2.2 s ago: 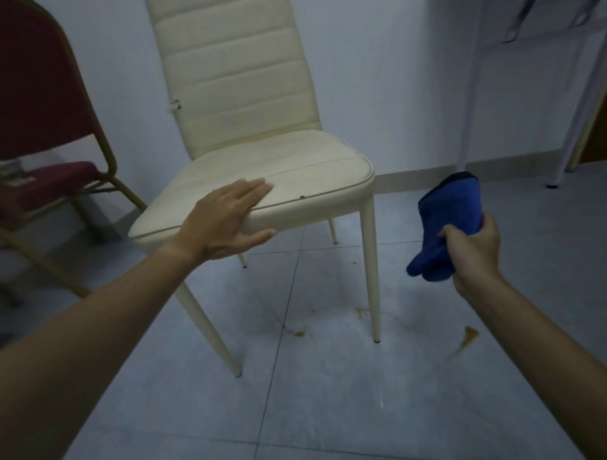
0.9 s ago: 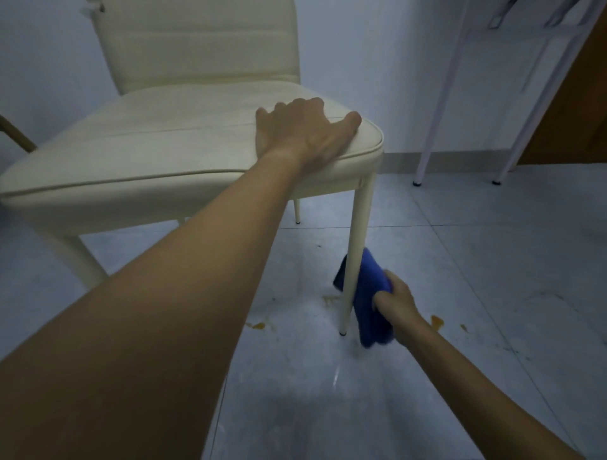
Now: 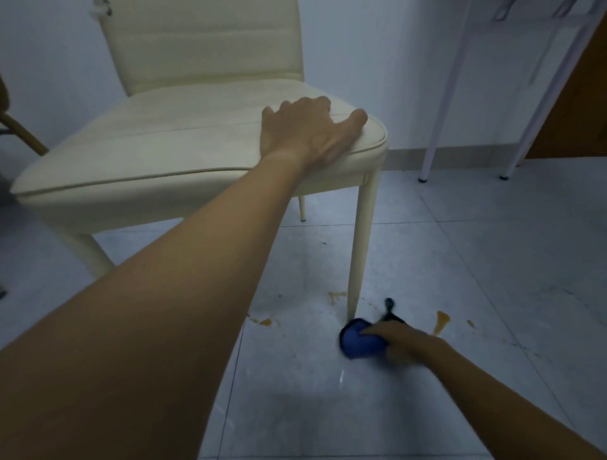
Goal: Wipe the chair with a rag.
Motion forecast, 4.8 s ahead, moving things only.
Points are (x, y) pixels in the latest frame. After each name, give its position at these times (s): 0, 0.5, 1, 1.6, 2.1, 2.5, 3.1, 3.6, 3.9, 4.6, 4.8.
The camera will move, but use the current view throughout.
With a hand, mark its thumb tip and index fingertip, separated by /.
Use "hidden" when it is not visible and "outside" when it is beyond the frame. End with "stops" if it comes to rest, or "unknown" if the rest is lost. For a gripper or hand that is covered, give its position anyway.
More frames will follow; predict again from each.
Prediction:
blue rag with black trim: (365, 339) (352, 241) (364, 303) (365, 326) (371, 222) (347, 225) (349, 228) (332, 259) (275, 282) (401, 300) (441, 291)
cream padded chair: (209, 131) (209, 131) (209, 131) (209, 131) (209, 131) (209, 131) (235, 124) (285, 120) (329, 130) (333, 125) (325, 124)
left hand: (357, 111)/(329, 119) (357, 111)/(329, 114) (355, 107)/(329, 106) (355, 109)/(329, 107) (353, 109)/(330, 106) (342, 113)/(324, 119) (227, 117)/(179, 167) (240, 126)/(140, 140) (230, 120)/(170, 128) (405, 157)/(399, 120) (399, 156)/(395, 122)
right hand: (378, 337)/(365, 319) (376, 258)/(353, 218) (367, 309)/(358, 282) (365, 330)/(363, 307) (373, 234)/(366, 194) (349, 221)/(355, 206) (354, 223)/(361, 214) (338, 260)/(344, 241) (284, 286)/(293, 259) (410, 300)/(406, 283) (451, 290)/(452, 283)

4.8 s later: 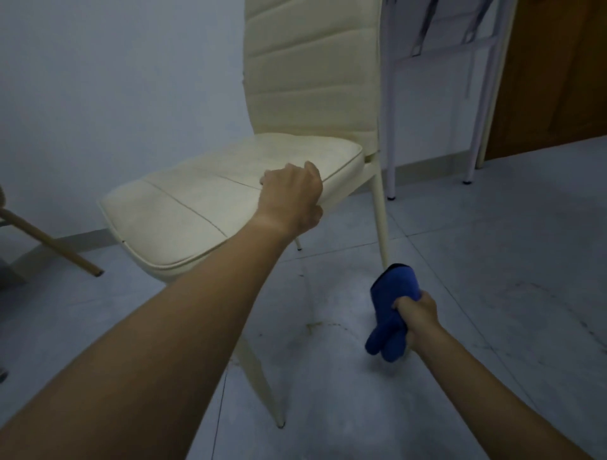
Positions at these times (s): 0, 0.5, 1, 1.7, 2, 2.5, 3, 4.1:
blue rag with black trim: (392, 308) (390, 270) (336, 269) (354, 328) (339, 276) (356, 322) (335, 264) (356, 349)
cream padded chair: (251, 182) (193, 198) (181, 200) stops
left hand: (310, 201)/(302, 173) (192, 252)/(191, 207) (217, 235)/(191, 202) (261, 162)/(248, 172) (262, 161)/(248, 170) (260, 161)/(247, 171) (261, 160)/(246, 169) (263, 160)/(247, 164)
right hand: (398, 307)/(402, 299) (394, 274)/(402, 260) (337, 275)/(327, 252) (348, 330)/(348, 312) (345, 274)/(337, 250) (357, 318)/(360, 301) (332, 284)/(307, 278) (346, 378)/(333, 364)

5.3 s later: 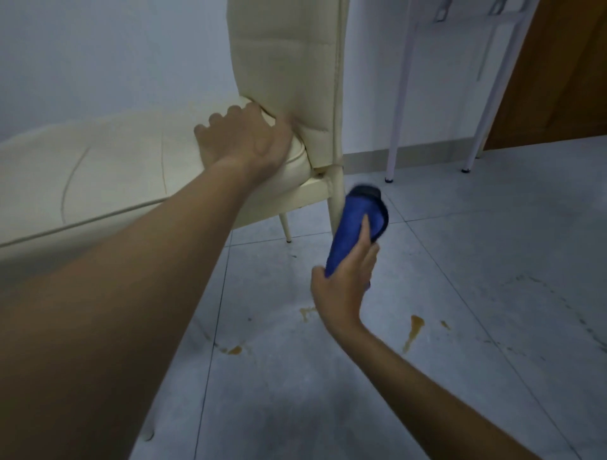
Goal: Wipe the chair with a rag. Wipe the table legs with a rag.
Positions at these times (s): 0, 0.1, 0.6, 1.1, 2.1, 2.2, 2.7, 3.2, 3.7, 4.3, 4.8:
blue rag with black trim: (357, 226) (359, 264) (348, 227) (359, 324) (506, 274) (506, 280) outside outside outside hidden outside
left hand: (282, 112)/(255, 117) (280, 111)/(255, 117) (281, 110)/(256, 117) (281, 110)/(258, 116) (470, 220)/(459, 194) (473, 222)/(462, 199) outside unknown
right hand: (322, 270)/(364, 220) (337, 304)/(364, 260) (365, 231)/(332, 201) (369, 326)/(350, 301) (524, 282)/(517, 262) (529, 284)/(519, 269) outside outside outside unknown

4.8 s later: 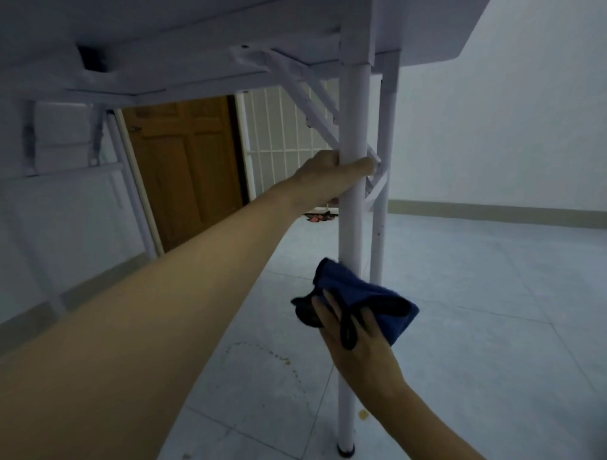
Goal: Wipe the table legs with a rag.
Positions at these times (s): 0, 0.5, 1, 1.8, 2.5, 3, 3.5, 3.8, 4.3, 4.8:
blue rag with black trim: (358, 302) (368, 257) (349, 374) (410, 350) (359, 407) (356, 381) (361, 326) (356, 409) (360, 363) (354, 421)
left hand: (373, 165)/(367, 174) (377, 175)/(365, 179) (377, 173)/(362, 173) (375, 181)/(349, 166) unknown
right hand: (344, 319)/(324, 296) (338, 289)/(326, 270) (324, 404)/(324, 422) (407, 347)/(416, 327) (363, 423)/(348, 378) (364, 393)/(342, 351) (359, 334)/(347, 290) (367, 430)/(341, 374) (357, 370)/(351, 325) (346, 440)/(354, 403)

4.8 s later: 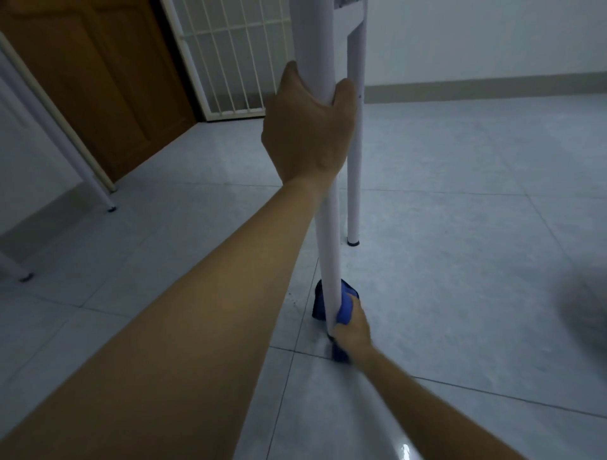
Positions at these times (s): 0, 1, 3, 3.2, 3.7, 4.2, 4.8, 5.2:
blue rag with black trim: (341, 311) (355, 305) hidden hidden (422, 286) (431, 189) (433, 169) (425, 135)
left hand: (347, 78)/(326, 74) (344, 80)/(327, 77) outside outside (417, 103)/(403, 6) (394, 86)/(360, 72) (369, 24)/(356, 32) (368, 23)/(348, 33)
right hand: (334, 328)/(339, 296) (366, 318)/(348, 287) unknown

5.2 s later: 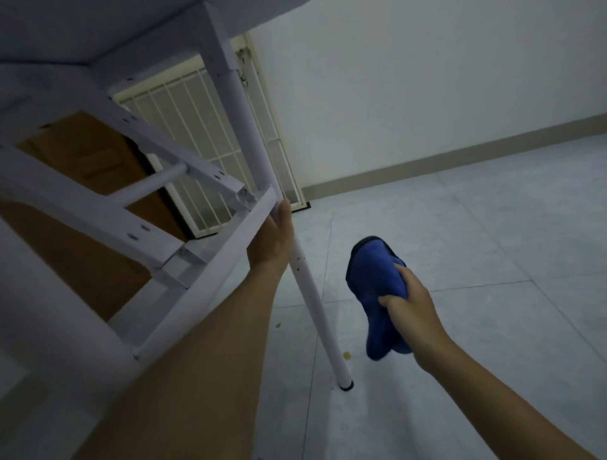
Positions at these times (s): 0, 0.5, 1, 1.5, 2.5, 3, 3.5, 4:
blue rag with black trim: (377, 292) (331, 233) (314, 258) (324, 318) (344, 376) (377, 341) (345, 344) (324, 293)
left hand: (285, 199)/(272, 203) (284, 202)/(266, 198) (283, 199)/(267, 195) (284, 200)/(269, 196) (296, 213)/(279, 207) (298, 211)/(277, 209) (295, 212)/(274, 209) (293, 210)/(271, 207)
right hand: (382, 272)/(380, 261) (311, 248)/(331, 219) (304, 292)/(285, 248) (337, 363)/(319, 343) (318, 381)/(316, 370) (379, 332)/(375, 320) (342, 368)/(346, 337) (329, 293)/(313, 271)

